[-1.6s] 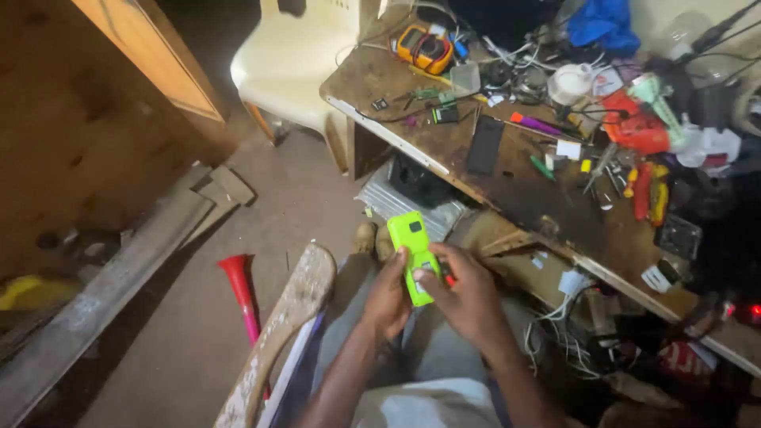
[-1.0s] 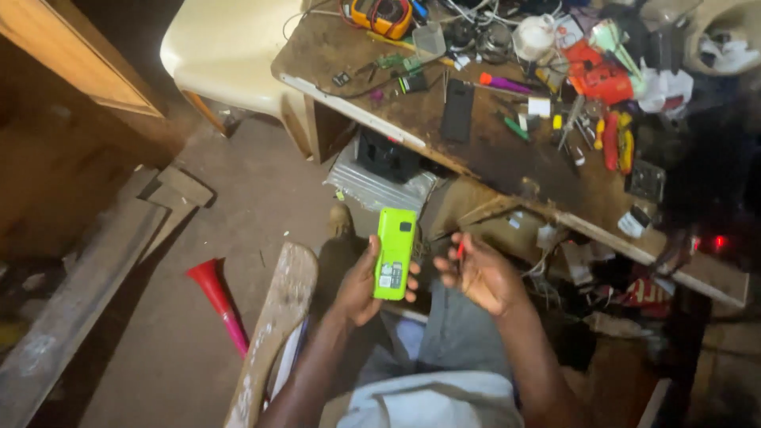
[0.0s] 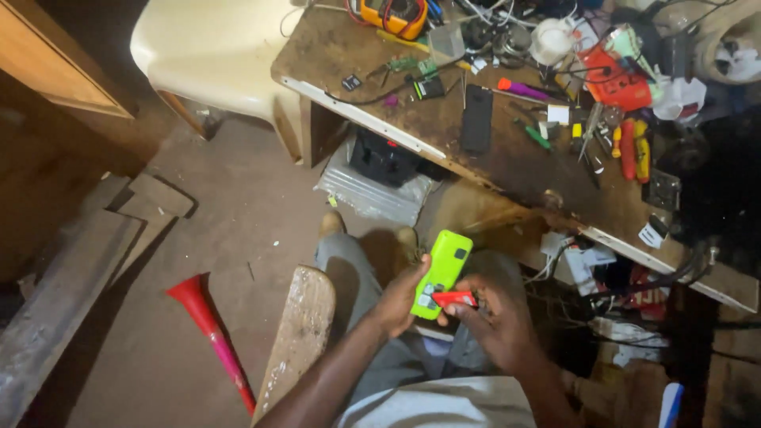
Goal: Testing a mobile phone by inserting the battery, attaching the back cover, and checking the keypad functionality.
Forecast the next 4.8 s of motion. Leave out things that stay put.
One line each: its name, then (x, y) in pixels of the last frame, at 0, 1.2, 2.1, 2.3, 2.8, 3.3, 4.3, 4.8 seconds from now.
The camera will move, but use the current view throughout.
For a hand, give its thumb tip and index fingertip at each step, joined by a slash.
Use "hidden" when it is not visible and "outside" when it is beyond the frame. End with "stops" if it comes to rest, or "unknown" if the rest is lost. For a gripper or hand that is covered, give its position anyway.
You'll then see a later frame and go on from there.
left hand: (427, 259)/(455, 273) (431, 259)/(442, 262) (438, 285)/(446, 275) stops

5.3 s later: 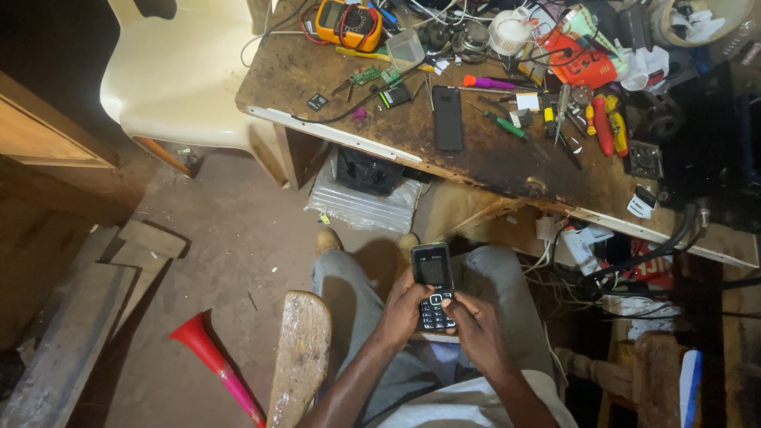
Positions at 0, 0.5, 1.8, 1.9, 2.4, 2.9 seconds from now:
left hand: (429, 287)/(435, 280) (427, 288)/(434, 278) (426, 285)/(436, 279) (427, 286)/(436, 277) (427, 287)/(435, 277) (437, 285)/(431, 261)
right hand: (448, 301)/(434, 309) (447, 300)/(438, 313) (445, 300)/(438, 315) (446, 302)/(444, 317) (445, 300)/(438, 313) (454, 302)/(456, 316)

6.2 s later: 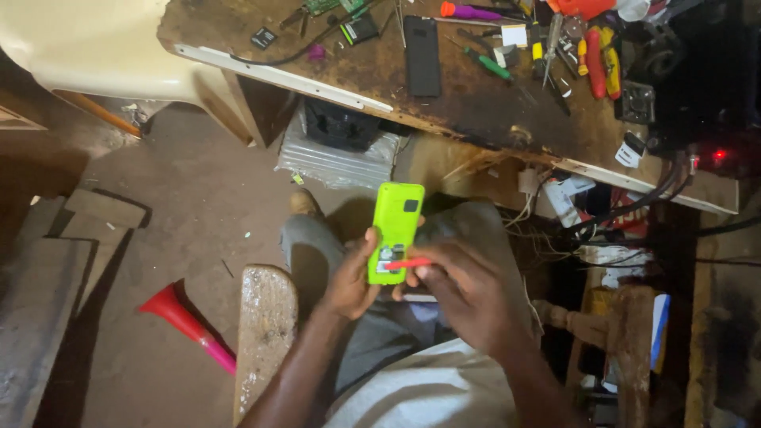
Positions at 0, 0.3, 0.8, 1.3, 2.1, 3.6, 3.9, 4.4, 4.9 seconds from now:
lime green keypad phone: (395, 234) (401, 235) (401, 239) (398, 237) (406, 243) (421, 258) stops
left hand: (370, 233)/(418, 224) (371, 225)/(424, 241) (376, 231)/(419, 245) (374, 230)/(421, 234) (388, 241)/(421, 251) (434, 272)/(424, 245) (434, 274)/(424, 249) stops
right hand: (426, 273)/(411, 256) (416, 258)/(402, 239) (401, 258)/(397, 237) (405, 263)/(398, 243) (414, 266)/(407, 247) (430, 256)/(421, 242) stops

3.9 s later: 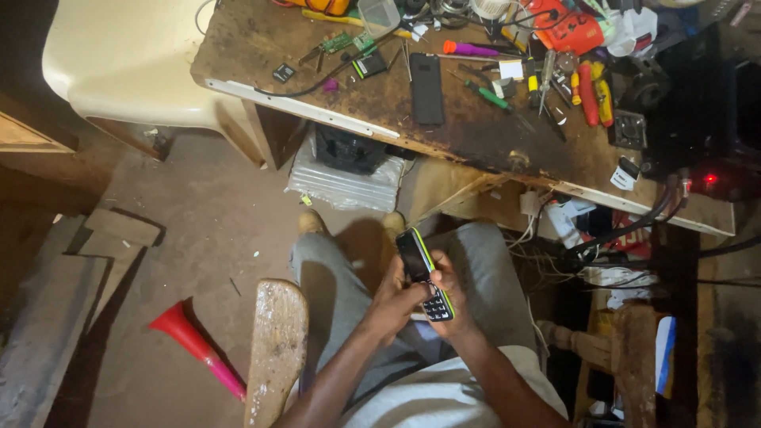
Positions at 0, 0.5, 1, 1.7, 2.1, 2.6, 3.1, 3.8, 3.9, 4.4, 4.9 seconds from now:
lime green keypad phone: (424, 275) (424, 274) (424, 274) (424, 274) (424, 276) (424, 275) (424, 276) (408, 264) (408, 263) (403, 258) (394, 251)
red phone battery: hidden hidden hidden hidden hidden hidden hidden (410, 286) (409, 285) (428, 260) (488, 130)
left hand: (440, 286)/(430, 262) (437, 287)/(428, 263) (439, 290)/(431, 264) (439, 284)/(431, 260) (435, 287)/(429, 261) (439, 287)/(430, 262) (437, 287)/(431, 261) (407, 251)/(425, 254) (404, 251)/(426, 256) (385, 243)/(423, 241) (376, 239)/(415, 233)
right hand: (435, 272)/(427, 260) (434, 274)/(423, 261) (434, 273)/(423, 260) (432, 275)/(421, 261) (432, 276)/(422, 263) (431, 276)/(422, 262) (433, 273)/(422, 261) (415, 268)/(416, 260) (416, 269)/(416, 261) (438, 239)/(434, 247) (517, 90)/(514, 101)

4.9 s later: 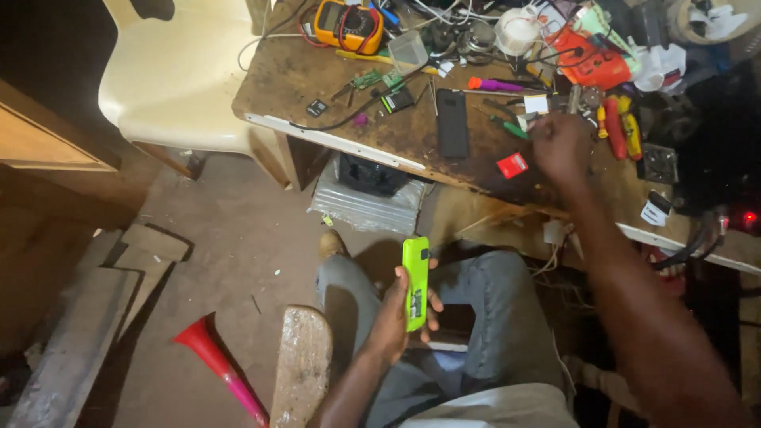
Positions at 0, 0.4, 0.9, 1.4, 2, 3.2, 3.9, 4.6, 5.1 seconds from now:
lime green keypad phone: (415, 283) (411, 281) (416, 281) (416, 283) (422, 288) (437, 294) stops
grey and white phone battery: (527, 122) (532, 120) (438, 289) (412, 312) (418, 311) hidden hidden hidden hidden
left hand: (397, 272)/(436, 264) (386, 269)/(434, 255) (392, 272)/(435, 272) (394, 271)/(440, 268) (402, 277)/(437, 281) (432, 292)/(433, 291) (436, 302)/(435, 293) stops
right hand: (537, 124)/(535, 135) (536, 119)/(545, 108) (447, 287)/(445, 264) (433, 305)/(419, 288) (429, 314)/(419, 289) (444, 310)/(439, 322) (448, 311)/(441, 323) (447, 311)/(438, 319) (447, 312)/(432, 309)

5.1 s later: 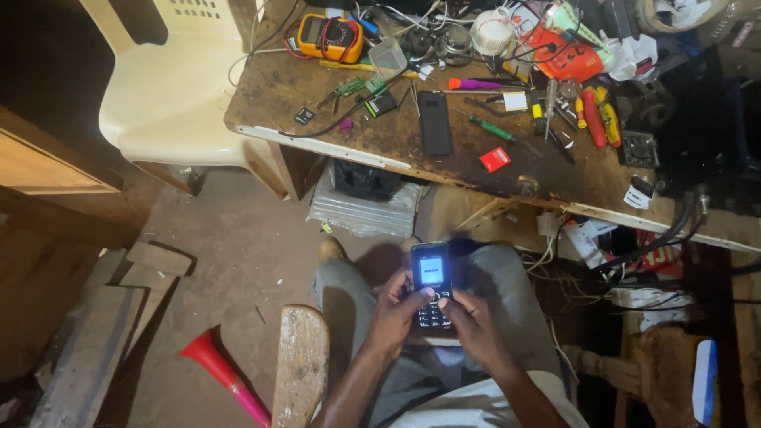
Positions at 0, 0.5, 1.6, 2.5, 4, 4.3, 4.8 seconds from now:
lime green keypad phone: (433, 287) (416, 276) (374, 263) (401, 282) (414, 279) (401, 270) (420, 277)
red phone battery: (495, 159) (495, 159) (502, 158) hidden hidden (453, 326) hidden
left hand: (431, 289)/(430, 279) (424, 279)/(419, 263) (378, 258)/(385, 232) (381, 268)/(428, 263) (387, 268)/(417, 260) (376, 262)/(421, 251) (402, 278)/(427, 280)
right hand: (441, 302)/(427, 300) (429, 297)/(433, 307) (493, 165)/(511, 162) (415, 303)/(410, 284) (428, 304)/(423, 284) (419, 321)/(414, 300) (437, 287)/(427, 284)

